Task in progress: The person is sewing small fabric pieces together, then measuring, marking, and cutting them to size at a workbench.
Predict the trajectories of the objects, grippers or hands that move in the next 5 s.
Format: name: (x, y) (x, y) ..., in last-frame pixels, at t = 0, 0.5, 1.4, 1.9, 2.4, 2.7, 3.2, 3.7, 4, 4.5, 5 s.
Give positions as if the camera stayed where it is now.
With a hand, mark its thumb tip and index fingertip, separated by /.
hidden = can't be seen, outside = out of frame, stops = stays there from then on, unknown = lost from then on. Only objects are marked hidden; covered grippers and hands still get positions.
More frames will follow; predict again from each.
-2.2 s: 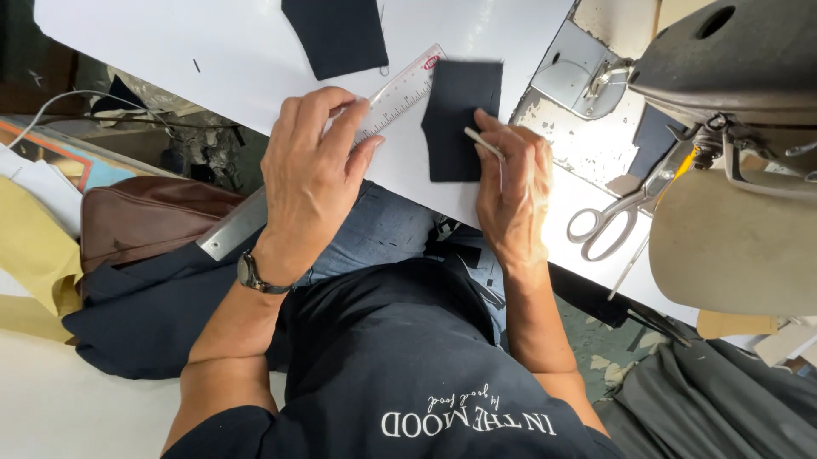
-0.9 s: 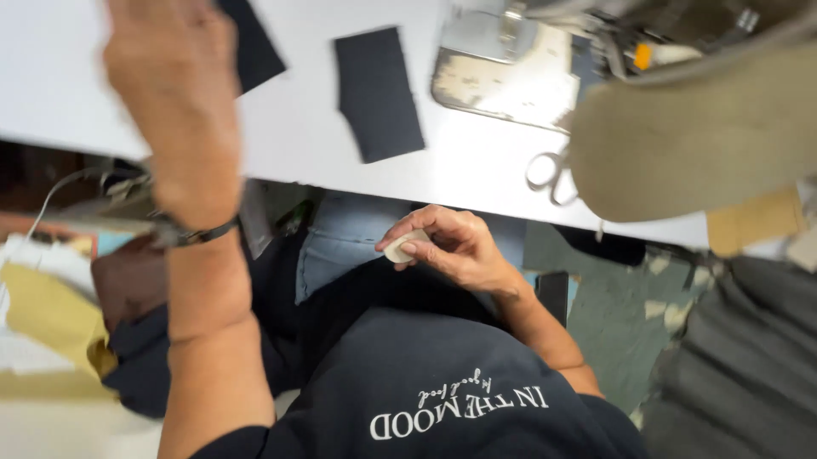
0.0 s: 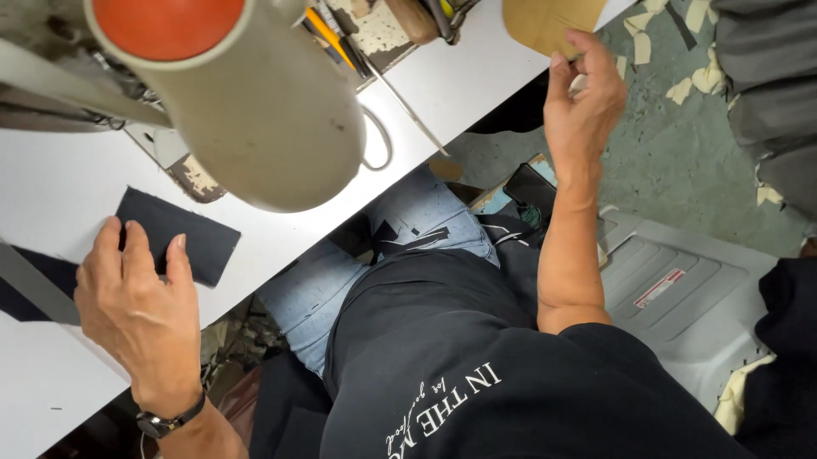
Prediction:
clear plastic ruler: (61, 306) (61, 306) (21, 309) (1, 371) (51, 334) outside (113, 279) (161, 264) stops
white tailor's chalk: (578, 84) (550, 88) (377, 240) (268, 323) (306, 282) (306, 285) (305, 291) (238, 250) (229, 259) (231, 265) (229, 267)
dark fabric piece: (179, 235) (181, 233) (163, 246) stops
left hand: (176, 240)/(134, 229) (186, 237)/(133, 222) (64, 297)/(17, 314) (23, 341)/outside (80, 323)/(79, 300) (16, 363)/(29, 346) (141, 267)/(105, 276) (241, 262)/(145, 262) (232, 272)/(151, 266) stops
right hand: (560, 55)/(563, 38) (533, 66)/(533, 45) (349, 259)/(337, 255) (249, 354)/(255, 346) (286, 301)/(280, 294) (299, 269)/(293, 262) (311, 299)/(284, 282) (237, 259)/(247, 238) (228, 262)/(226, 250) (228, 268)/(222, 258) (224, 269)/(219, 259)

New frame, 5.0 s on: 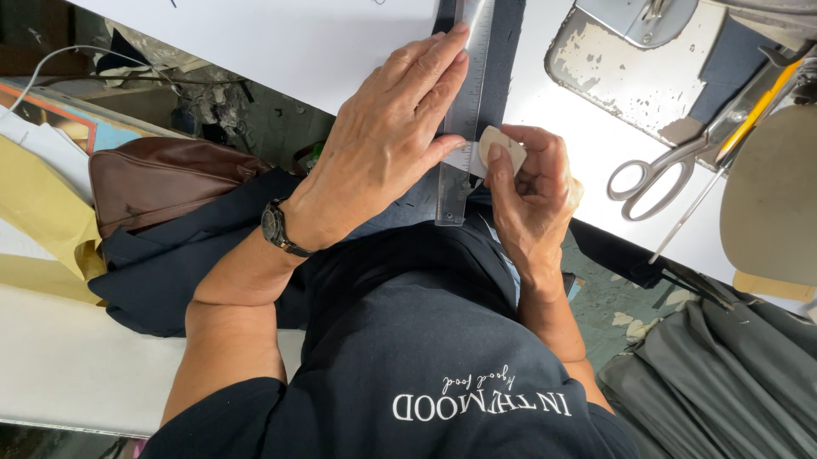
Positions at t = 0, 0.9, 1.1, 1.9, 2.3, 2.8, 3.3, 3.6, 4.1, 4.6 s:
clear plastic ruler: (468, 77) (484, 33) (484, 33) (487, 32) (486, 32) (487, 33) (486, 36) (483, 35) (481, 52) (509, 112)
white tailor's chalk: (502, 150) (494, 161) (494, 160) (495, 161) (497, 159) (499, 159) (519, 42) (524, 43) (492, 214) (505, 265)
dark fabric piece: (489, 66) (489, 66) (489, 66) (489, 66) (489, 66) (489, 66) (489, 66) (489, 66) (489, 66) (480, 90)
left hand: (459, 137)/(464, 60) (461, 132)/(484, 41) (462, 131)/(484, 38) (462, 132)/(490, 31) (463, 133)/(489, 31) (464, 132)/(491, 26) (466, 132)/(484, 29) (467, 138)/(482, 32) (469, 135)/(487, 37) (469, 136)/(477, 69)
right hand: (499, 148)/(504, 134) (488, 147)/(495, 139) (489, 147)/(493, 138) (489, 147)/(493, 136) (489, 149)/(495, 132) (490, 148)/(495, 132) (521, 48)/(519, 38) (523, 37)/(515, 37) (485, 215)/(486, 219) (501, 273)/(499, 261)

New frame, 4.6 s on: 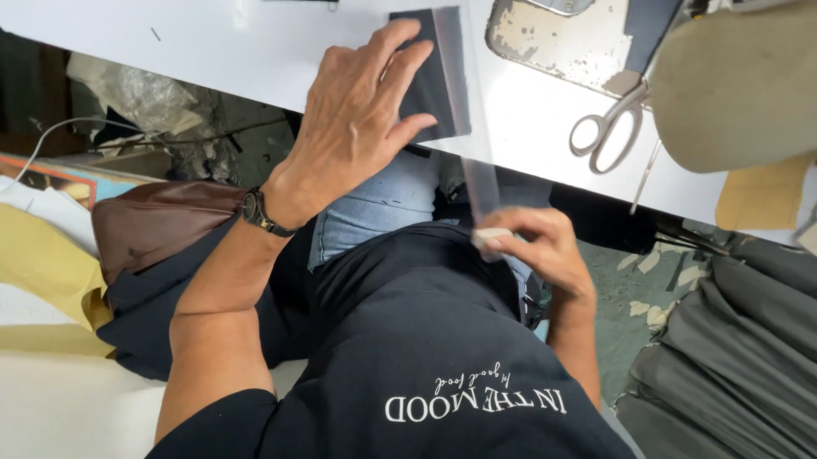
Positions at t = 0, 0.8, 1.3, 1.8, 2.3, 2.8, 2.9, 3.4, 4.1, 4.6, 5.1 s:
clear plastic ruler: (465, 96) hidden hidden hidden (657, 171) (652, 176) (653, 151) (659, 142) (623, 140) (637, 128) (659, 143)
white tailor's chalk: (490, 237) hidden hidden hidden hidden hidden hidden (685, 217) (659, 230) (666, 228) (677, 216)
dark fabric piece: (431, 74) (482, 74) stops
dark fabric piece: outside outside outside outside outside outside outside outside (352, 21) (344, 24) (345, 25)
left hand: (432, 121)/(422, 53) outside outside outside (382, 33)/outside (356, 65)/(360, 66) (353, 57)/(364, 63) (347, 60)/(344, 31) (360, 70)/(363, 80) (365, 80)/(367, 80) (381, 91)/(360, 92)
right hand: (488, 245)/(485, 236) (665, 171)/(667, 181) (681, 152)/(694, 139) (644, 110)/(722, 102) (657, 119)/(744, 115) (667, 140)/(697, 129) (665, 149)/(694, 137) (653, 188)/(670, 193) (624, 214)/(640, 216) (633, 211)/(651, 208) (651, 201)/(666, 202)

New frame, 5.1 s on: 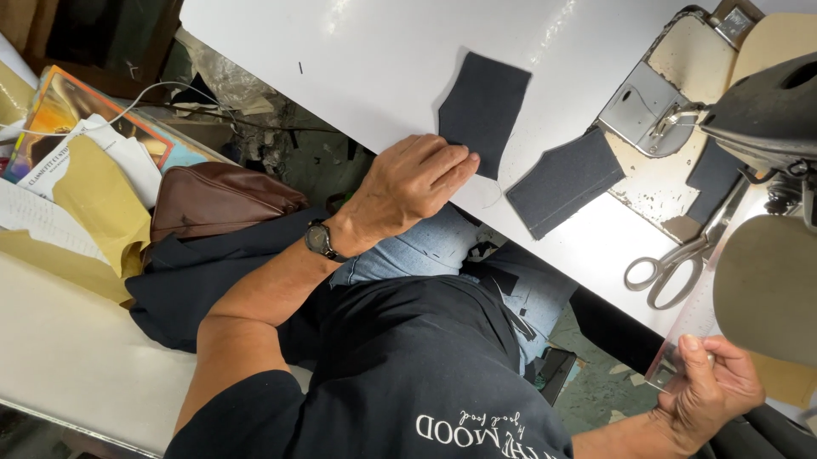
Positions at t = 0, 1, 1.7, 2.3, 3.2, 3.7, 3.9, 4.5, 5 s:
clear plastic ruler: (709, 283) (680, 334) (677, 347) (620, 279) (616, 242) (566, 145) (455, 156) (352, 127) (365, 122)
white tailor's chalk: (709, 358) (708, 350) (706, 367) (670, 363) (646, 331) (571, 279) (538, 255) hidden hidden
dark fabric piece: (484, 112) (515, 99) (496, 76) (457, 151) (489, 87) (507, 63) stops
left hand: (482, 165)/(465, 162) (517, 110)/(511, 116) (507, 178)/(521, 115) (448, 200)/(487, 150) (488, 78)/(533, 13) (541, 90)/(561, 20) (467, 82)/(477, 34) (461, 113)/(485, 97) (469, 112)/(496, 105)
right hand: (686, 335)/(701, 341) (688, 328)/(698, 336) (682, 348)/(693, 349) (637, 346)/(647, 358) (616, 324)/(627, 329) (555, 269)/(571, 278) (500, 241)/(515, 252) (555, 149)/(534, 129) (551, 145)/(543, 131)

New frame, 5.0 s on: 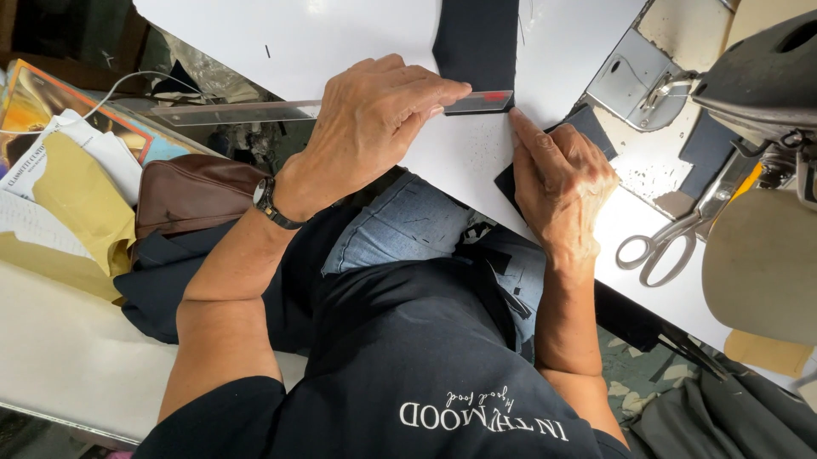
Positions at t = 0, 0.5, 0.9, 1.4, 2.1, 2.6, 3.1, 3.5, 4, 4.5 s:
clear plastic ruler: (325, 111) (323, 112) (322, 111) (329, 118) (333, 124) (334, 125) (334, 125) (335, 125) (338, 137) (304, 101)
white tailor's chalk: hidden hidden hidden hidden (530, 140) (515, 125) (512, 124) (506, 120) (521, 117) (499, 59)
left hand: (434, 96)/(462, 87) (428, 93)/(457, 87) (428, 93)/(457, 90) (430, 96)/(458, 87) (417, 101)/(455, 87) (425, 99)/(456, 86) (431, 98)/(455, 87) (421, 98)/(459, 87) (432, 98)/(458, 85) (372, 56)/(389, 35)
right hand: (524, 126)/(514, 112) (523, 124)/(515, 111) (526, 121)/(514, 111) (524, 121)/(515, 112) (524, 145)/(549, 125) (518, 121)/(525, 106) (515, 120)/(520, 103) (509, 113)/(509, 105) (520, 107)/(515, 106) (497, 57)/(500, 50)

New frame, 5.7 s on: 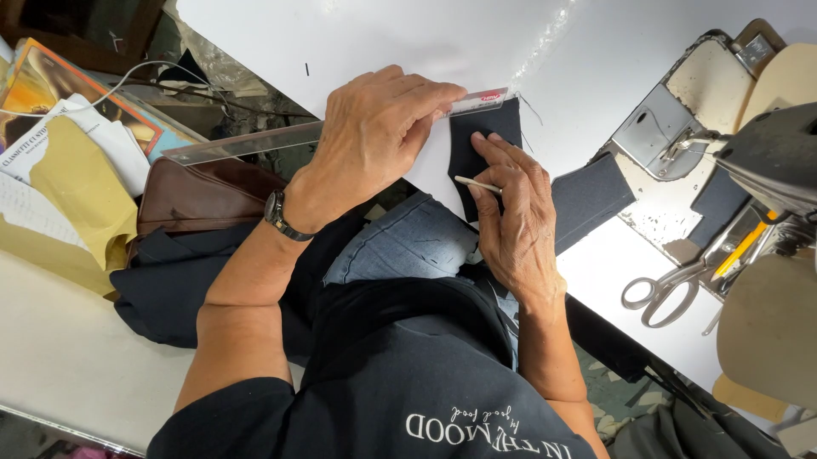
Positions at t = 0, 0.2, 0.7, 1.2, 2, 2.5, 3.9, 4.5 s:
clear plastic ruler: (338, 129) (338, 128) (344, 130) (345, 130) (340, 135) (337, 135) (352, 139) (373, 144)
white tailor's chalk: (477, 185) (479, 185) (479, 184) (480, 184) (534, 130) (522, 120) (516, 118) (526, 114)
dark fabric piece: (485, 153) (485, 153) (486, 153) (486, 152) (482, 159) (482, 159) (482, 159) (491, 172)
left hand: (423, 103)/(458, 94) (430, 101)/(461, 90) (433, 104)/(462, 92) (427, 103)/(462, 92) (421, 105)/(461, 91) (421, 102)/(460, 90) (458, 99)/(478, 85) (469, 97)/(468, 121)
right hand: (478, 182)/(478, 180) (478, 181)/(478, 179) (478, 182)/(479, 180) (480, 181)/(479, 180) (529, 121)/(539, 115) (518, 106)/(517, 100) (513, 101)/(508, 102) (521, 108)/(512, 113)

